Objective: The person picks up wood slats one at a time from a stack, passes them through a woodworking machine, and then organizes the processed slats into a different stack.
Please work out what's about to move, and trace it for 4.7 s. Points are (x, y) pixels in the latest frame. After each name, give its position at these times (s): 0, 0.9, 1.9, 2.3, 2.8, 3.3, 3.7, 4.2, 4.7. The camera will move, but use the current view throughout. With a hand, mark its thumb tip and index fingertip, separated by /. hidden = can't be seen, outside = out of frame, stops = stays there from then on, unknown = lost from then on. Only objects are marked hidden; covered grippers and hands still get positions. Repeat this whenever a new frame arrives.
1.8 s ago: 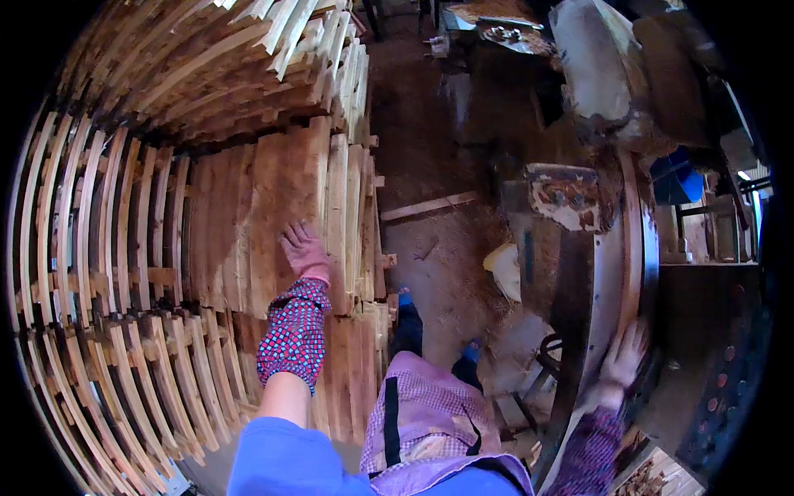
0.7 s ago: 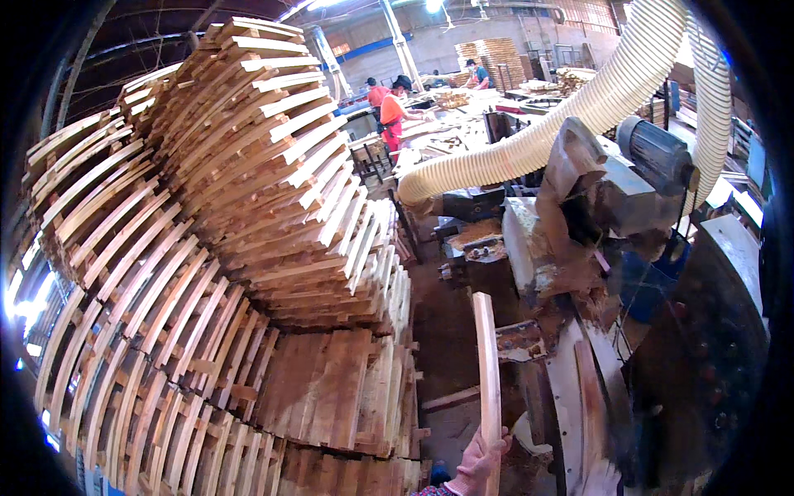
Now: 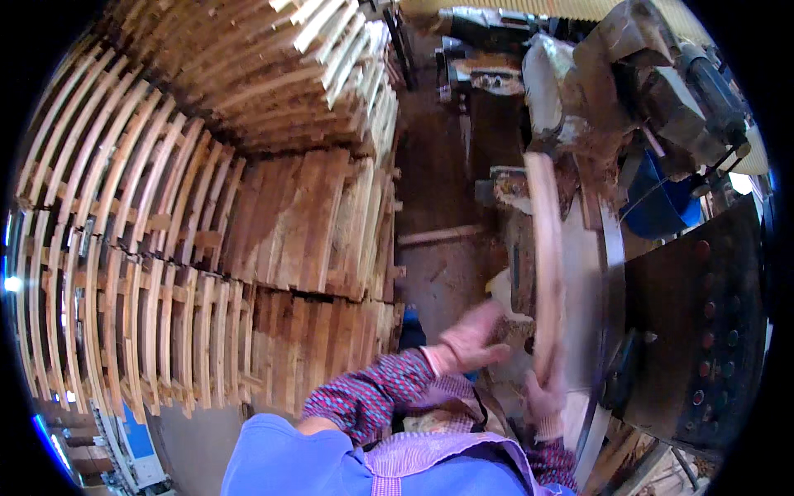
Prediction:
wood slat: (548, 273) (588, 204) hidden hidden hidden hidden hidden hidden hidden
wood slat: (333, 217) (388, 233) (590, 213) hidden hidden hidden hidden hidden hidden
wood slat: (316, 217) (377, 233) (493, 238) (584, 325) (575, 193) hidden hidden hidden hidden
wood slat: (301, 217) (301, 217) (301, 217) (301, 217) (329, 210) (508, 249) (588, 295) (601, 209) (596, 198)
wood slat: hidden (309, 216) (309, 216) (309, 216) (321, 215) (477, 241) (494, 248) (485, 237) (572, 282)
left hand: (503, 350)/(500, 303) (403, 280)/(403, 266) (513, 326)/(516, 309) (390, 276)/(369, 253) (340, 260)/(320, 242) (488, 328)/(479, 303) (487, 326)/(478, 300) (478, 314)/(470, 289) (524, 348)/(519, 307)
right hand: (528, 376)/(556, 347) (510, 281)/(520, 250) (548, 290)/(561, 261) (564, 412)/(586, 395) (598, 235)/(609, 215) (497, 396)/(517, 361) (558, 404)/(581, 385) (604, 261)/(615, 245) (541, 395)/(570, 369)

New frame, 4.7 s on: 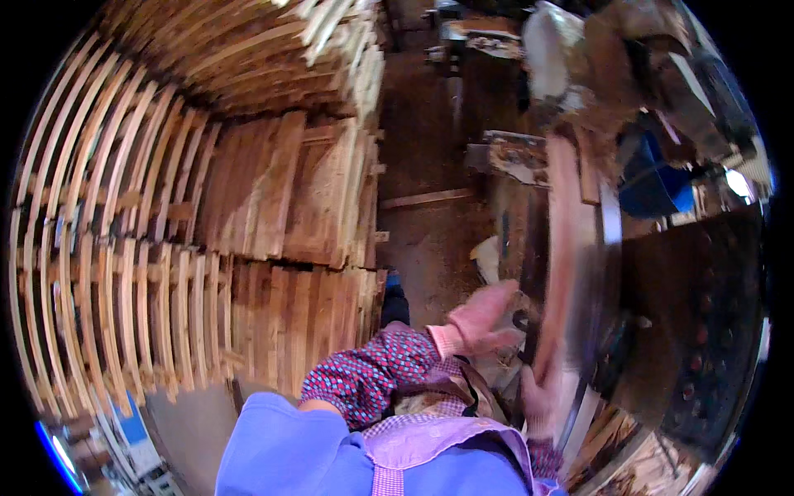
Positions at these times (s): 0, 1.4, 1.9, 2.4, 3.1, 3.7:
wood slat: (288, 186) (571, 314) (586, 180) hidden hidden hidden
wood slat: (273, 186) (518, 232) (502, 206) (572, 293) (573, 165) hidden
wood slat: hidden (269, 187) (269, 187) (269, 187) (339, 202) (602, 257)
wood slat: hidden hidden hidden (248, 189) (329, 202) (516, 246)
left hand: (506, 325)/(501, 280) (492, 294)/(491, 275) (498, 284)/(493, 259) (357, 243)/(326, 222) (351, 247)/(353, 238) (495, 306)/(492, 286)
right hand: (524, 373)/(554, 346) (526, 396)/(549, 379) (569, 246)/(580, 223) (543, 386)/(565, 370) (482, 263)/(487, 232) (561, 330)/(577, 313)

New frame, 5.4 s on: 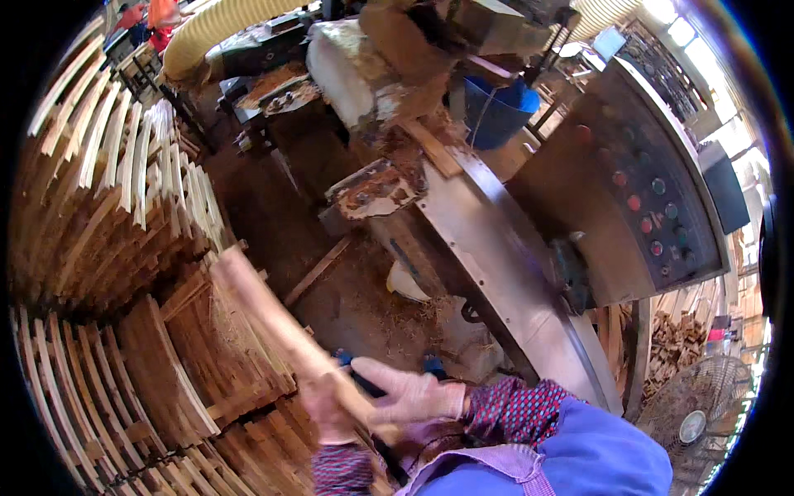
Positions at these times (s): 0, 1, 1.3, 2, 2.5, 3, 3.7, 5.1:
wood slat: (304, 341) (463, 162) hidden hidden hidden hidden hidden hidden
wood slat: (292, 348) (401, 273) (524, 281) (445, 176) hidden hidden hidden hidden
wood slat: hidden (185, 364) (185, 364) (198, 365) (497, 282) (463, 154) hidden hidden
wood slat: hidden hidden (172, 362) (198, 371) (472, 283) (471, 267) (480, 219) hidden
wood slat: hidden hidden hidden hidden (173, 368) (173, 368) (173, 368) (501, 237)
wood slat: hidden hidden hidden hidden hidden hidden (157, 370) (442, 290)
left hand: (325, 374)/(317, 359) (438, 310)/(421, 290) (384, 347)/(351, 326) (224, 374)/(215, 369) (453, 327)/(445, 305) (453, 300)/(440, 283) (250, 365)/(219, 363) (441, 324)/(439, 312)
right hand: (377, 406)/(367, 359) (463, 321)/(448, 276) (542, 362)/(547, 335) (462, 222)/(458, 194) (509, 377)/(511, 343) (471, 192)/(468, 172) (527, 287)/(530, 263) (531, 315)/(536, 293)

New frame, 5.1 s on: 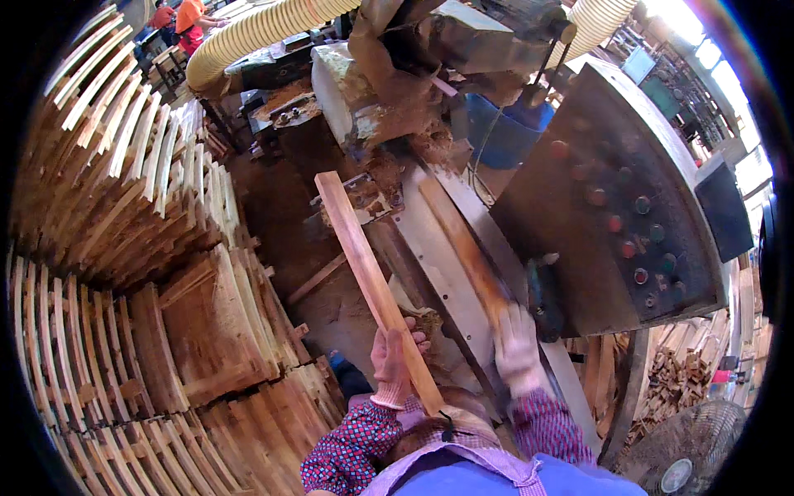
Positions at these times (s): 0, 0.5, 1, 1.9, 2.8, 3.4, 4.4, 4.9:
wood slat: (465, 250) (420, 182) hidden hidden hidden hidden hidden hidden
wood slat: (376, 291) (363, 247) (452, 215) (383, 152) hidden hidden hidden hidden
wood slat: (165, 350) (165, 350) (165, 350) (269, 322) (438, 185) hidden hidden hidden
wood slat: hidden hidden (154, 353) (253, 327) (378, 261) (451, 228) hidden hidden
wood slat: hidden hidden hidden hidden (161, 349) (161, 349) (300, 292) (461, 239)
wood slat: hidden hidden hidden hidden (147, 350) (147, 350) (295, 300) (388, 302)
left hand: (393, 328)/(399, 318) (420, 294)/(422, 280) (231, 358)/(206, 358) (302, 356)/(310, 344) (406, 292)/(403, 279) (223, 347)/(196, 347) (339, 347)/(342, 327) (418, 344)/(420, 328)
right hand: (500, 334)/(506, 312) (445, 322)/(438, 285) (507, 287)/(508, 267) (353, 389)/(351, 347) (440, 264)/(442, 231) (511, 286)/(511, 263) (363, 388)/(365, 343) (496, 312)/(499, 288)

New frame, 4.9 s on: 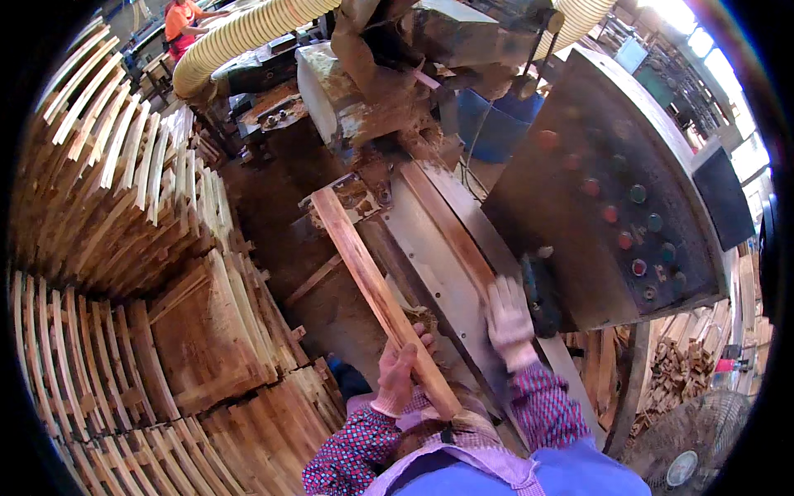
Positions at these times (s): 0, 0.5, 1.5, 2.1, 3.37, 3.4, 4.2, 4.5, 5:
wood slat: (453, 236) (417, 187) hidden hidden hidden hidden hidden hidden hidden
wood slat: (382, 301) (365, 237) (274, 246) hidden hidden hidden hidden hidden hidden
wood slat: (151, 360) (151, 360) (154, 336) (299, 293) hidden hidden hidden hidden hidden
wood slat: hidden hidden (150, 342) (324, 304) (483, 267) (482, 255) hidden hidden hidden
wood slat: hidden hidden hidden (150, 353) (150, 353) (150, 353) (153, 344) (177, 337) (466, 299)
wood slat: hidden hidden hidden hidden hidden hidden (152, 351) (222, 346) (363, 290)
left hand: (412, 344)/(414, 326) (432, 310)/(429, 289) (171, 379)/(162, 377) (355, 350)/(366, 338) (312, 357)/(303, 348) (290, 359)/(278, 351) (175, 379)/(165, 375) (237, 364)/(238, 353) (389, 335)/(388, 322)
right hand: (492, 308)/(494, 284) (436, 337)/(437, 294) (460, 212)/(470, 186) (405, 395)/(409, 354) (503, 352)/(508, 328) (506, 341)/(508, 319) (350, 306)/(347, 291) (283, 372)/(286, 345) (501, 386)/(510, 356)

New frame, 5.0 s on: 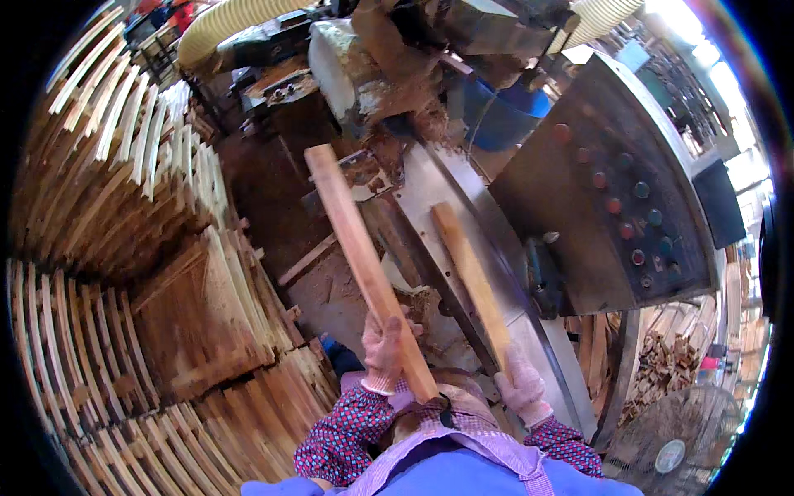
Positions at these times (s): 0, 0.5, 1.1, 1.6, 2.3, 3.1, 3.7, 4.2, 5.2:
wood slat: (474, 285) (419, 174) hidden hidden hidden hidden hidden hidden hidden
wood slat: (368, 273) (362, 266) (501, 268) (431, 159) hidden hidden hidden hidden hidden
wood slat: (217, 372) (217, 372) (217, 372) (223, 367) (481, 266) (423, 154) hidden hidden hidden
wood slat: (220, 382) (220, 382) (220, 382) (225, 375) (379, 282) (379, 262) (446, 169) (394, 147) hidden
wood slat: (169, 283) (169, 283) (169, 283) (169, 283) (169, 283) (169, 283) (169, 283) (179, 290) (464, 226)
wood slat: (165, 275) (165, 275) (165, 275) (165, 275) (165, 275) (165, 275) (165, 275) (182, 282) (375, 266)
left hand: (395, 319)/(392, 306) (397, 310)/(387, 292) (238, 348)/(227, 365) (243, 372)/(245, 372) (417, 354)/(406, 312) (443, 331)/(423, 298) (192, 261)/(198, 274) (188, 275)/(194, 279) (418, 353)/(412, 301)
right hand: (498, 372)/(507, 343) (444, 205)/(440, 188) (520, 345)/(530, 322) (430, 169)/(432, 146) (498, 359)/(504, 330) (456, 358)/(457, 316) (494, 242)/(490, 222) (408, 230)/(407, 208) (496, 309)/(502, 288)

